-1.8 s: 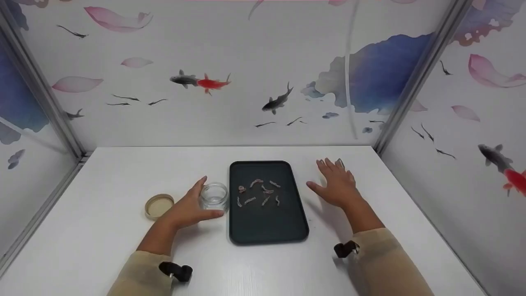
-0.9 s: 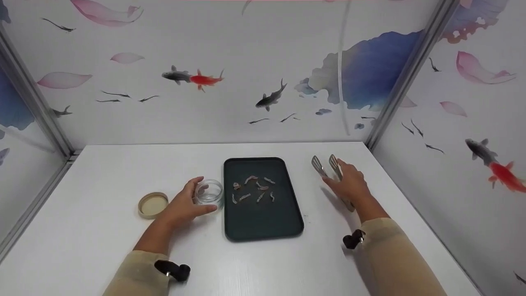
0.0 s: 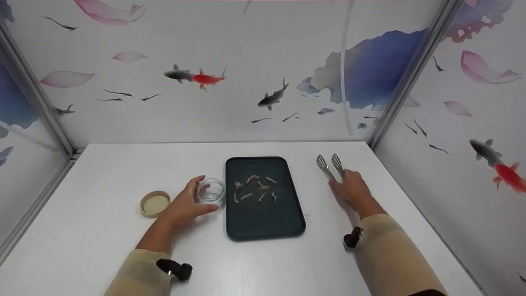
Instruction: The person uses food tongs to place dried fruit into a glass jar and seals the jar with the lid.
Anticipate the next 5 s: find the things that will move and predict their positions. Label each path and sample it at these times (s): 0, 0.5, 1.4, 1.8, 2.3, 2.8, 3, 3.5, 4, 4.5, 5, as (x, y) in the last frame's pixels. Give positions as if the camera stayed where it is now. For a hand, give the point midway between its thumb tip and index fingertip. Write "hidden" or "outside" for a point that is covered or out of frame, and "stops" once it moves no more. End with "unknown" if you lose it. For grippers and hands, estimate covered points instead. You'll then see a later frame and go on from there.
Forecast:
metal food tongs: (336, 174) (336, 171) (310, 165) (301, 171) (290, 177) (288, 180) (288, 180) (288, 181) (285, 177) (277, 171) (268, 170)
dried fruit strip: (271, 179) (271, 179) (271, 179) (271, 179) (271, 179) (271, 179) (271, 178) (272, 177) (269, 172) (260, 164) (250, 164)
right hand: (340, 178) (340, 174) (316, 168) (307, 174) (300, 180) (298, 184) (297, 185) (297, 186) (295, 182) (287, 175) (278, 175)

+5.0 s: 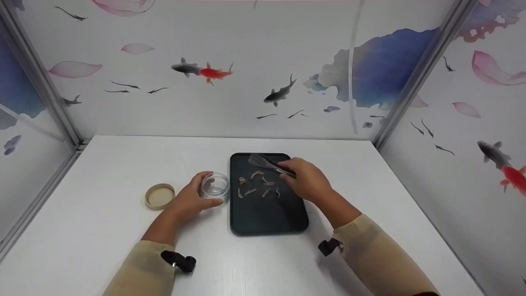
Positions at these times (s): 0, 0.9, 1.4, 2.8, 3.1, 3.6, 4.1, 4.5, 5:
metal food tongs: (274, 166) (246, 172) (237, 175) (264, 173) (274, 177) (286, 183) (291, 191) stops
dried fruit strip: (255, 160) (225, 165) (216, 170) (215, 189) stops
right hand: (283, 171) (257, 176) (248, 180) (274, 177) (284, 181) (296, 187) (301, 195) (302, 198) (303, 200)

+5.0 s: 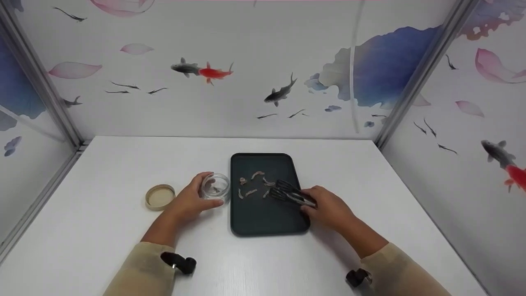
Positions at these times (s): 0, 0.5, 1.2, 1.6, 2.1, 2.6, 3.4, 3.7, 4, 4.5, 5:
metal food tongs: (294, 194) (296, 195) (296, 192) (289, 188) (281, 183) (268, 179) (243, 178) (237, 178) (235, 178) (236, 180) (245, 178)
dried fruit strip: (279, 192) (278, 190) (278, 187) (271, 182) (262, 176) (249, 172) (223, 171) (217, 172) (216, 173) hidden hidden
right hand: (304, 200) (305, 201) (305, 198) (298, 194) (290, 188) (276, 184) (254, 182) (249, 182) (247, 184) (247, 183) (257, 181)

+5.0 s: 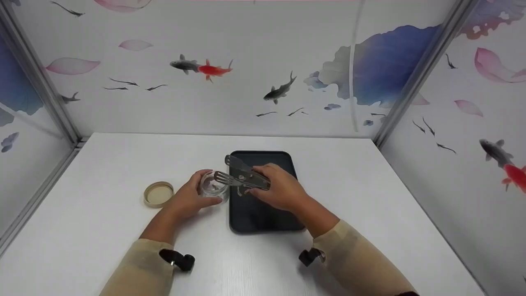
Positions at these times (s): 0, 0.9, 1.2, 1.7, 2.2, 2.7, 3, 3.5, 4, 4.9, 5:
metal food tongs: (244, 176) (272, 182) (276, 186) (280, 191) (282, 192) (283, 193) (282, 193) (283, 192) (280, 186) (252, 178) (249, 177)
dried fruit strip: (265, 191) (265, 191) (265, 191) (265, 191) (265, 191) (265, 191) (265, 189) (265, 188) (261, 181) (231, 172) (227, 172)
right hand: (256, 179) (282, 185) (286, 190) (289, 195) (291, 196) (292, 196) (292, 197) (293, 197) (290, 191) (262, 183) (259, 182)

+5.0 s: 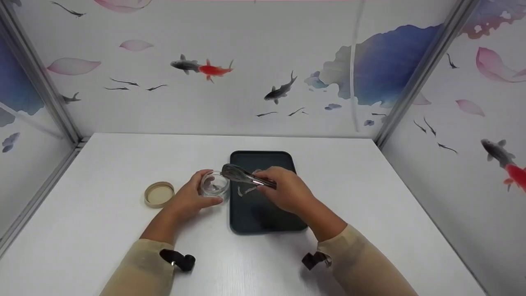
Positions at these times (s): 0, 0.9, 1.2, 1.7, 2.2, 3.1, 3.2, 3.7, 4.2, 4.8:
metal food tongs: (250, 178) (235, 178) (236, 178) (237, 177) (254, 176) (278, 176) (279, 177) (283, 180) stops
dried fruit strip: (228, 172) (215, 175) hidden hidden hidden hidden hidden hidden hidden hidden
right hand: (260, 182) (246, 184) (246, 182) (247, 181) (264, 178) (287, 180) (288, 180) (292, 183) stops

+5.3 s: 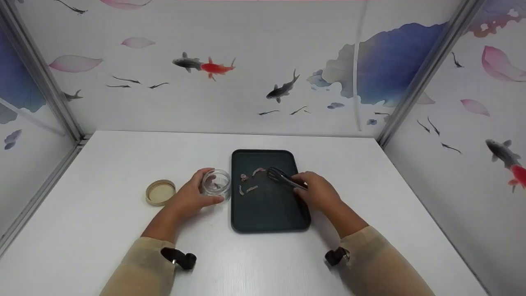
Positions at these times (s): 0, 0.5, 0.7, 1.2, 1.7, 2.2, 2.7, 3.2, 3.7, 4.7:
metal food tongs: (288, 179) (285, 175) (281, 173) (267, 171) (248, 170) (237, 174) (236, 175) (241, 172) (258, 164) (273, 169)
small bunch of dried fruit strips: (273, 173) (269, 168) (265, 166) (248, 164) (228, 163) (217, 167) (216, 168) hidden hidden hidden
right hand: (298, 184) (295, 180) (290, 178) (274, 175) (257, 176) (247, 180) (246, 181) (251, 176) (268, 168) (284, 173)

